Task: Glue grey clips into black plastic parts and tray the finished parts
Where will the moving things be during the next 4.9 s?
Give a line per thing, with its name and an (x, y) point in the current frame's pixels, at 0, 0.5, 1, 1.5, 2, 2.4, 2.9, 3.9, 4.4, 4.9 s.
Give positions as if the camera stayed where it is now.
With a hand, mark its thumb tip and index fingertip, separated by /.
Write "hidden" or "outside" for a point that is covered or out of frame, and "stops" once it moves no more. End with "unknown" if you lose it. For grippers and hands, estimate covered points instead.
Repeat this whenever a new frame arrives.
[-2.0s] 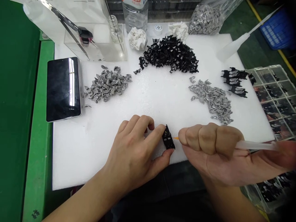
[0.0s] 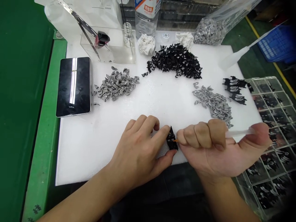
clear glue pipette with orange tip: (228, 134) (228, 134) (228, 134) (230, 137) (231, 140) (232, 142) (234, 146) (235, 150) hidden hidden
right hand: (265, 114)/(225, 148) (265, 113)/(224, 147) (265, 113)/(226, 147) (272, 117)/(228, 150) (275, 118)/(230, 153) (287, 119)/(230, 153) outside/(227, 157) (290, 137)/(230, 162) unknown

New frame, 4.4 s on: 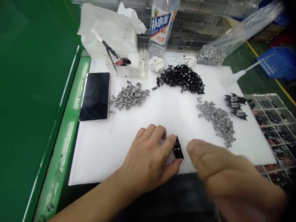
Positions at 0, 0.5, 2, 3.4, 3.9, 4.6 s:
small grey clip: hidden hidden (185, 144) (178, 148) stops
left hand: (179, 159)/(175, 141) (179, 161)/(173, 144) (178, 158)/(176, 140) (177, 156)/(174, 139) (175, 154)/(175, 139) (175, 154)/(175, 139)

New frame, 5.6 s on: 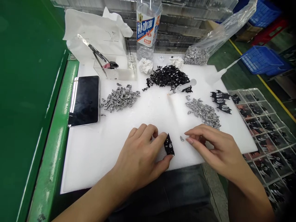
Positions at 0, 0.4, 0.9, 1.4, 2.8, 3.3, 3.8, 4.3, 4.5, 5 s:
small grey clip: (171, 146) (170, 145) (170, 144) (170, 146) (169, 140) stops
small grey clip: (182, 139) (181, 142) (168, 148) (167, 147) (169, 144) stops
left hand: (168, 155)/(166, 138) (169, 155)/(167, 137) (170, 154)/(166, 140) (170, 153)/(166, 138) (163, 151)/(168, 144) (159, 152)/(168, 147) (162, 151)/(169, 147) (160, 151)/(168, 146) (159, 150)/(167, 145) (160, 148)/(169, 145)
right hand: (188, 142)/(184, 136) (187, 142)/(182, 141) (176, 149)/(170, 147) (178, 154)/(172, 149) (177, 145)/(173, 131) (176, 147)/(174, 137) (173, 145)/(173, 137) (174, 146)/(175, 137) (177, 146)/(175, 136) (178, 145)/(177, 136)

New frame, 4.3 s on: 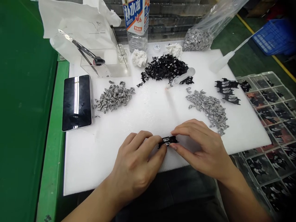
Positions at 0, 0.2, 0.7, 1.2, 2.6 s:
black plastic part: (168, 141) (169, 141) (171, 140) (169, 142) (237, 75)
left hand: (158, 151)/(167, 146) (157, 150)/(166, 145) (159, 148)/(167, 145) (160, 149)/(169, 142) (156, 142)/(159, 133)
right hand: (174, 145)/(174, 135) (177, 145)/(174, 134) (178, 144)/(176, 135) (179, 144)/(167, 136) (236, 76)/(237, 70)

